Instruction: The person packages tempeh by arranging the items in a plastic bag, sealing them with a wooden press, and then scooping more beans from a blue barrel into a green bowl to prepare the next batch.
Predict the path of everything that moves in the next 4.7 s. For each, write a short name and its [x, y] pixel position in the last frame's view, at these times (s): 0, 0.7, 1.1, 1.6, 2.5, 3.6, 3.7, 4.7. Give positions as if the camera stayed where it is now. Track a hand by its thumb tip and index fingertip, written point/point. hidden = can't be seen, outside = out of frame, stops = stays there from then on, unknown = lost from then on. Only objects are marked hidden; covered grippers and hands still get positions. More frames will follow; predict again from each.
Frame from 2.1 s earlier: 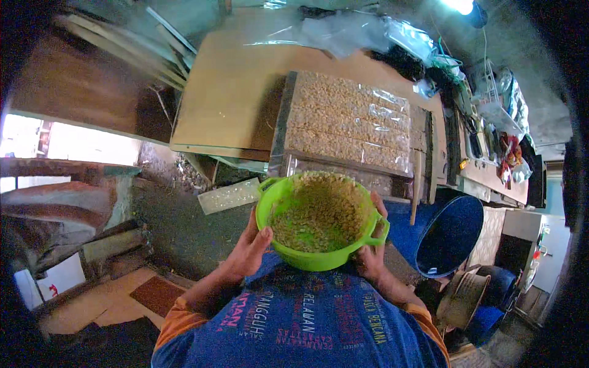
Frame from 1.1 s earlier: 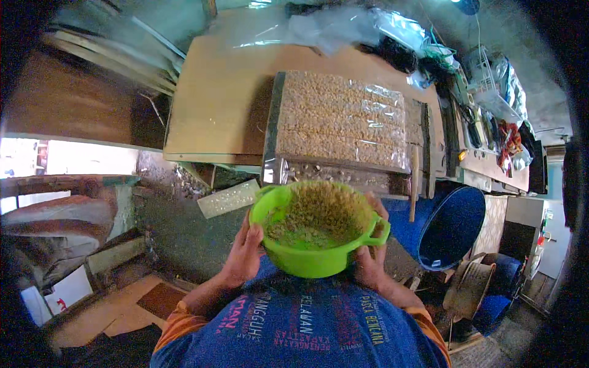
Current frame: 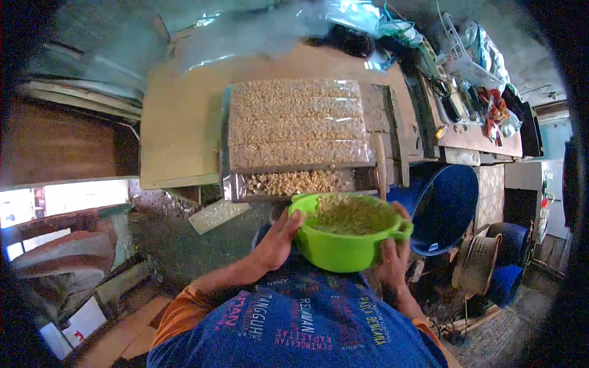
green plastic bowl with handles: [348, 230] [301, 228] [317, 235] [381, 243] [453, 236] [419, 209] [415, 210] [424, 191]
left hand: [291, 210]/[306, 206] [259, 242]/[258, 213] [265, 214]/[278, 197] [353, 252]/[346, 217] [435, 237]/[430, 229] [429, 167]/[415, 160] [428, 167]/[414, 160] [423, 170]/[409, 162]
right hand: [381, 233]/[396, 203] [335, 256]/[359, 203] [354, 274]/[384, 226] [403, 274]/[413, 246] [449, 246]/[452, 256] [411, 216]/[428, 214] [408, 211]/[420, 213] [402, 184]/[402, 188]

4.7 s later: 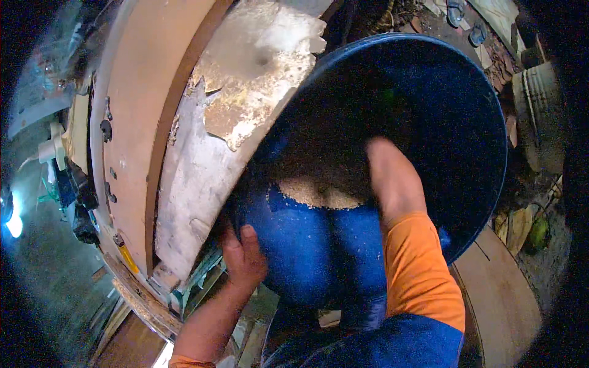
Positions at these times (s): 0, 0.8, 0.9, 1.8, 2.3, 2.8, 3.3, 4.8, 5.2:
green plastic bowl with handles: [387, 99] [363, 177] [360, 186] [301, 182] [333, 140] [311, 172] [298, 191] [363, 319] [389, 351]
left hand: [246, 224]/[234, 212] [244, 220]/[233, 212] [245, 220]/[234, 210] [249, 214]/[244, 202] [252, 215]/[247, 202] [248, 217]/[242, 205] [250, 211]/[243, 199] [307, 321]/[323, 297] [335, 333]/[337, 313]
right hand: [339, 133]/[348, 132] [365, 185]/[380, 175] [350, 193]/[371, 180] [313, 186]/[333, 163] [323, 158]/[339, 151] [332, 175]/[345, 158] [318, 196]/[326, 166] [453, 338]/[496, 285] [477, 367]/[496, 357]

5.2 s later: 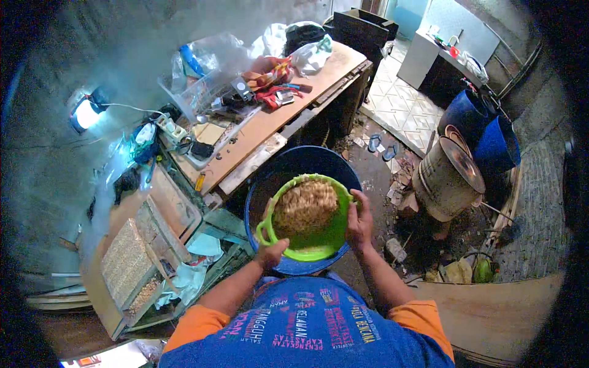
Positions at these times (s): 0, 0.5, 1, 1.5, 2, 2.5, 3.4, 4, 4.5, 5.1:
green plastic bowl with handles: [308, 218] [311, 233] [279, 267] [212, 330] [180, 358] [132, 351] [137, 337] [140, 337] [137, 338] [123, 340]
left hand: [284, 238]/[285, 235] [283, 250]/[288, 248] [263, 276]/[268, 270] [213, 339]/[204, 323] outside/[186, 363] outside/[153, 361] [152, 355]/[153, 345] [146, 345]/[155, 339] [144, 347]/[149, 338] [145, 361]/[135, 351]
right hand: [350, 203]/[352, 192] [353, 219]/[355, 207] [350, 253]/[353, 250] [324, 301]/[330, 295] [215, 347]/[198, 314] [173, 350]/[144, 312] [136, 333]/[141, 299] [139, 332]/[144, 306] [136, 335]/[143, 304] [134, 341]/[134, 310]

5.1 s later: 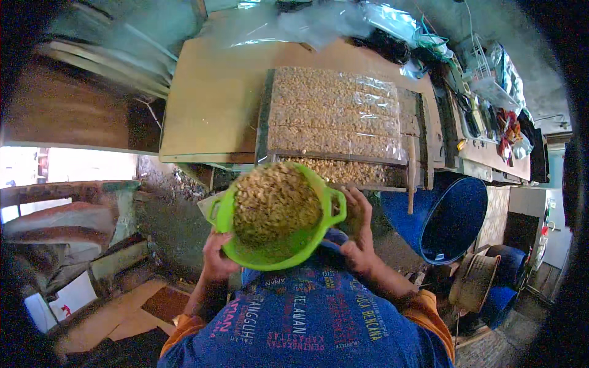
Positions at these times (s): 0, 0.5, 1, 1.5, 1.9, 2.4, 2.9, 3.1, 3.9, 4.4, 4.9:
green plastic bowl with handles: [274, 216] [193, 160] [195, 131] [202, 124] stops
left hand: [242, 246]/[237, 223] [170, 193]/[169, 173] [182, 158]/[181, 151] [184, 147]/[184, 144] [192, 194]/[185, 187] [221, 221]/[219, 213] [228, 220]/[224, 211] [238, 219]/[231, 206] [244, 219]/[235, 205] [245, 218]/[235, 205] [262, 215]/[250, 195]
right hand: [342, 246]/[351, 189] [368, 221]/[360, 215] [373, 230]/[365, 227] [351, 191]/[351, 179] [336, 180]/[323, 177] [324, 177]/[315, 166] [311, 176]/[298, 150] [305, 174]/[292, 147] [296, 171]/[281, 147] [293, 170]/[282, 147] [336, 176]/[333, 164]

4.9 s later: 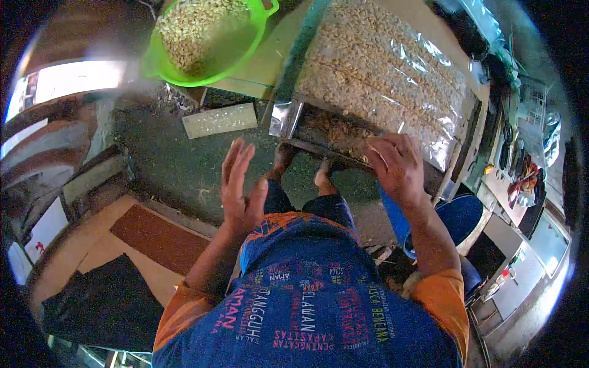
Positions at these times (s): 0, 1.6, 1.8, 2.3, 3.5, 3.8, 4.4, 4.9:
wooden stick: [449, 181] [449, 181] [449, 181] [449, 181] [449, 181] [449, 181] [435, 177] [427, 173]
left hand: [263, 178]/[253, 148] [317, 141]/[314, 133] [317, 145]/[313, 134] [314, 137]/[310, 134] unknown
right hand: [370, 154]/[373, 139] [376, 152]/[370, 136] [372, 151]/[368, 137] [367, 152]/[362, 132] [416, 194]/[417, 185] [406, 210]/[406, 197] [423, 209]/[417, 204] [412, 212]/[400, 208]

